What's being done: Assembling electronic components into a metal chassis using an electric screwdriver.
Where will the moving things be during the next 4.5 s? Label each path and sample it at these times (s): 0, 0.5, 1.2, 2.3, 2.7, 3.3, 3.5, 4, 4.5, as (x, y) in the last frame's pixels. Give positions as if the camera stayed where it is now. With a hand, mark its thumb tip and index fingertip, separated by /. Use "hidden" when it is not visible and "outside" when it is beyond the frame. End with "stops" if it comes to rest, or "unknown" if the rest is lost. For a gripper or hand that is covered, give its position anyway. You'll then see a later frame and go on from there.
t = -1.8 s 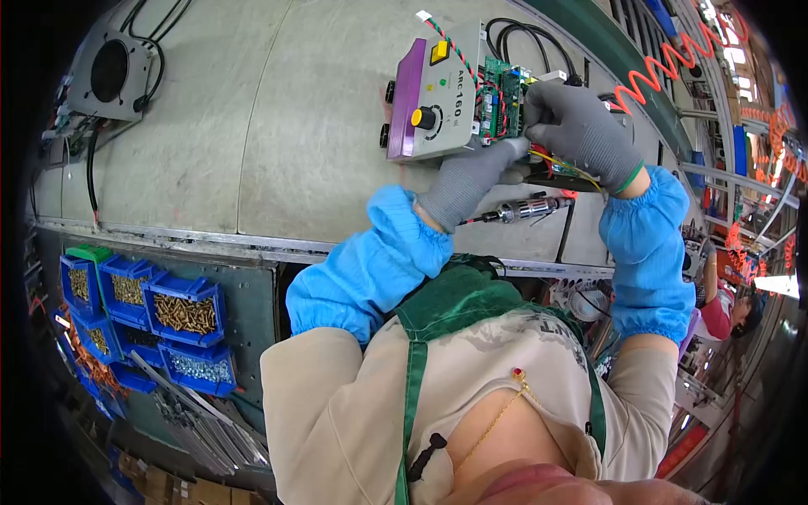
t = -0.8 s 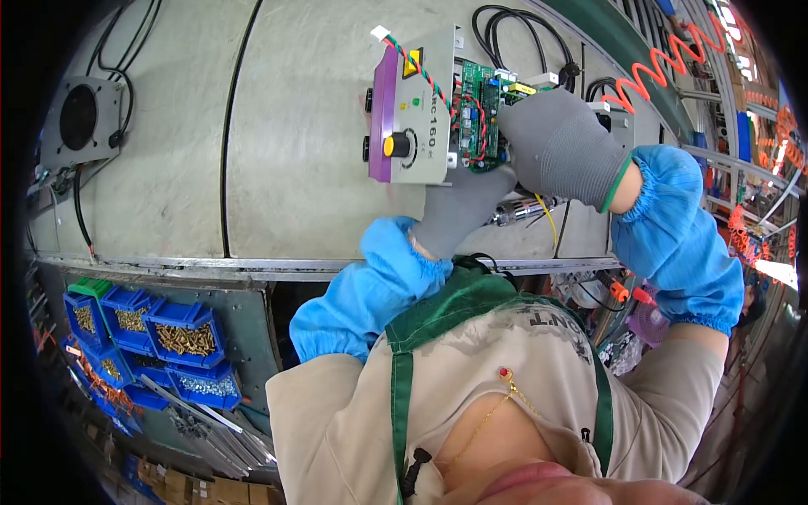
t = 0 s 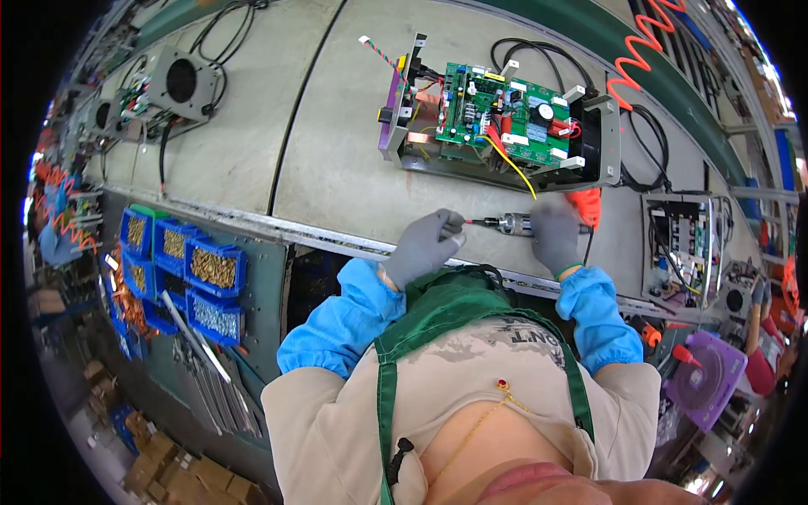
silver power screwdriver: (523, 225) (494, 267) (456, 270) (497, 290) (472, 285) (471, 289) (483, 292) (524, 302) (520, 294)
brass screw: hidden hidden hidden hidden (419, 198) (410, 199) (430, 200) (508, 202) (498, 193)
left hand: (463, 237)/(459, 222) (474, 248)/(483, 255) (219, 246)/(217, 240) (419, 189)/(414, 182) (411, 187)/(417, 186) (401, 192)/(407, 180) (426, 193)/(433, 182) (460, 198)/(454, 172) (451, 180)/(435, 168)
right hand: (541, 235)/(541, 212) (524, 299)/(486, 277) (466, 315)/(447, 279) (490, 330)/(501, 273) (469, 334)/(472, 267) (472, 336)/(467, 270) (485, 341)/(479, 273) (520, 342)/(530, 281) (517, 335)/(524, 273)

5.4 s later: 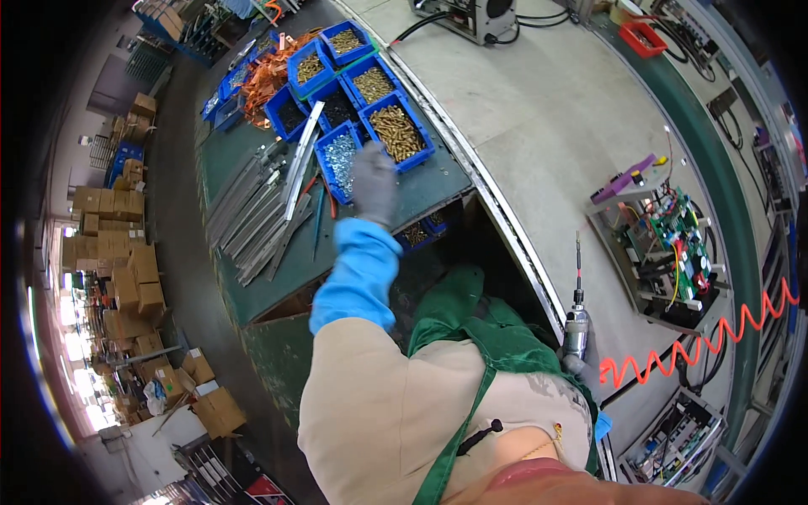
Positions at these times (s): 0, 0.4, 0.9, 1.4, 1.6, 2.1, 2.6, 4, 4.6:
silver power screwdriver: (576, 332) (560, 311) (622, 412) (613, 442) (615, 438) (620, 431) (635, 428) (615, 415) (606, 403)
long silver metal bar: (302, 151) (292, 116) (654, 180) (687, 283) (677, 280) (642, 289) (636, 250) (679, 255) (685, 267)
brass screw: (578, 236) (558, 213) (704, 338) (707, 386) (705, 379) (709, 370) (717, 358) (697, 355) (685, 338)
left hand: (384, 161)/(384, 149) (289, 138)/(287, 136) (626, 176)/(653, 171) (665, 274)/(677, 269) (679, 242)/(681, 244) (715, 188)/(726, 167) (603, 290)/(614, 275) (661, 233)/(681, 243) (680, 285)/(703, 287)
right hand: (570, 360)/(583, 317) (547, 338)/(567, 291) (598, 447)/(628, 397) (590, 464)/(614, 433) (592, 463)/(616, 428) (602, 463)/(624, 419) (617, 459)/(642, 411) (596, 443)/(624, 401) (579, 429)/(615, 390)

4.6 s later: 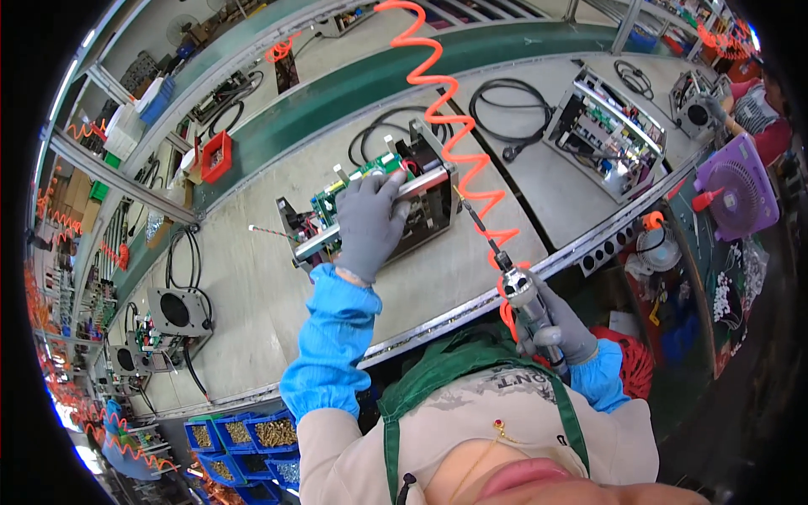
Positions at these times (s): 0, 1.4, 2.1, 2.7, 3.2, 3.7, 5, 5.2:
silver power screwdriver: (523, 295) (496, 283) (486, 268) (496, 262) (497, 266) (491, 272) stops
brass screw: (458, 193) (424, 192) hidden hidden hidden (429, 190) (423, 189) (420, 191)
left hand: (401, 205)/(402, 175) (413, 188)/(424, 170) (375, 237)/(346, 198) (280, 448)/(273, 448) (298, 468)/(296, 472) (252, 445)/(249, 443) (416, 191)/(423, 165) (416, 192)/(424, 166)
right hand: (539, 340)/(516, 273) (497, 318)/(493, 256) (507, 292)/(492, 250) (515, 278)/(496, 263) (518, 283)/(500, 270) (502, 297)/(495, 244) (494, 299)/(492, 250) (522, 287)/(489, 250)

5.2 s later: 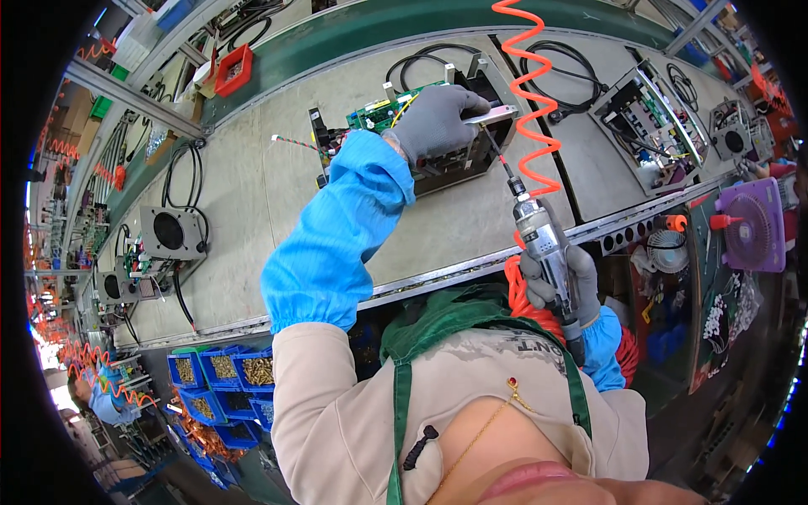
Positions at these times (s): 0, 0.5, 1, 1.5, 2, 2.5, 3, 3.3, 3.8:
left hand: (472, 129)/(484, 105) (472, 126)/(483, 105) (471, 133)/(486, 102) (516, 221)/(537, 211) (505, 187)/(521, 156) (475, 129)/(473, 115) stops
right hand: (574, 252)/(538, 207) (542, 263)/(537, 205) (541, 270)/(535, 209) (564, 262)/(533, 269) (557, 284)/(525, 250) (550, 256)/(522, 222) (547, 256)/(518, 232) (553, 241)/(518, 246) (525, 257)/(516, 277)

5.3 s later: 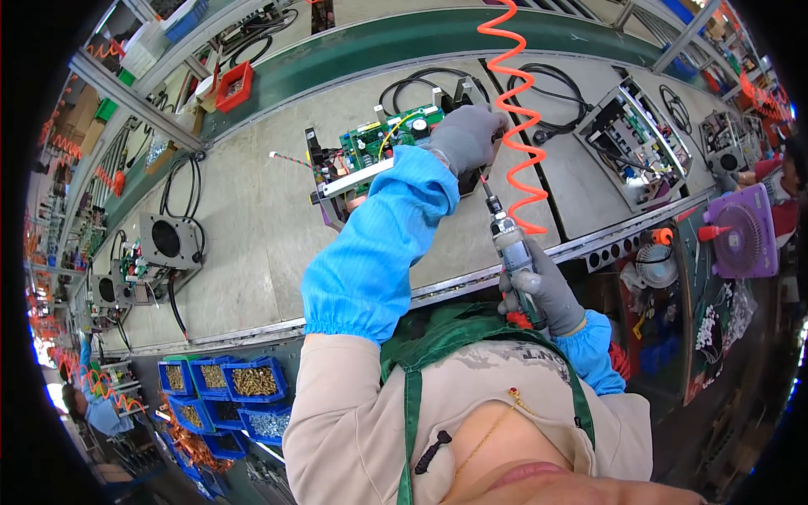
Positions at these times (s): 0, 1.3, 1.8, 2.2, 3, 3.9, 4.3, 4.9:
silver power screwdriver: (511, 247) (434, 290) (438, 305) (447, 299) (426, 294) (473, 283) (519, 276) (486, 274)
brass screw: hidden hidden (348, 261) (352, 251) (321, 254) (367, 211) (444, 172) (405, 180)
left hand: (489, 149)/(501, 128) (249, 373)/(244, 373) (334, 271)/(337, 262) (340, 251)/(345, 248) (283, 336)/(282, 328) (253, 424)/(248, 428) (215, 335)/(209, 332) (383, 217)/(386, 208)
right hand: (514, 279)/(505, 247) (453, 306)/(439, 294) (463, 339)/(431, 282) (467, 336)/(438, 276) (445, 327)/(416, 267) (496, 325)/(464, 256) (530, 320)/(514, 247) (500, 312)/(481, 249)

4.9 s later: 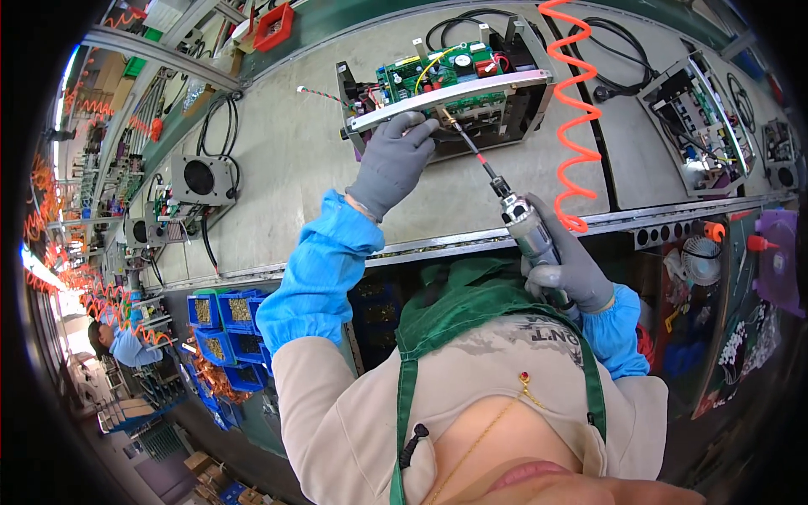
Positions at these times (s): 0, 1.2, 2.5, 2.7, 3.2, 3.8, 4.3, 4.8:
silver power screwdriver: (528, 230) (508, 221) (487, 223) stops
brass screw: (448, 116) (430, 103) hidden hidden hidden hidden hidden hidden
left hand: (423, 155)/(428, 145) (438, 105)/(437, 96) (444, 85)/(443, 84) (444, 85)/(441, 83) (442, 89)/(446, 84) (442, 108)/(450, 86) (441, 111)/(448, 86) (443, 116)/(447, 85)
right hand: (536, 276)/(527, 202) (510, 257)/(522, 193) (484, 262)/(502, 191) stops

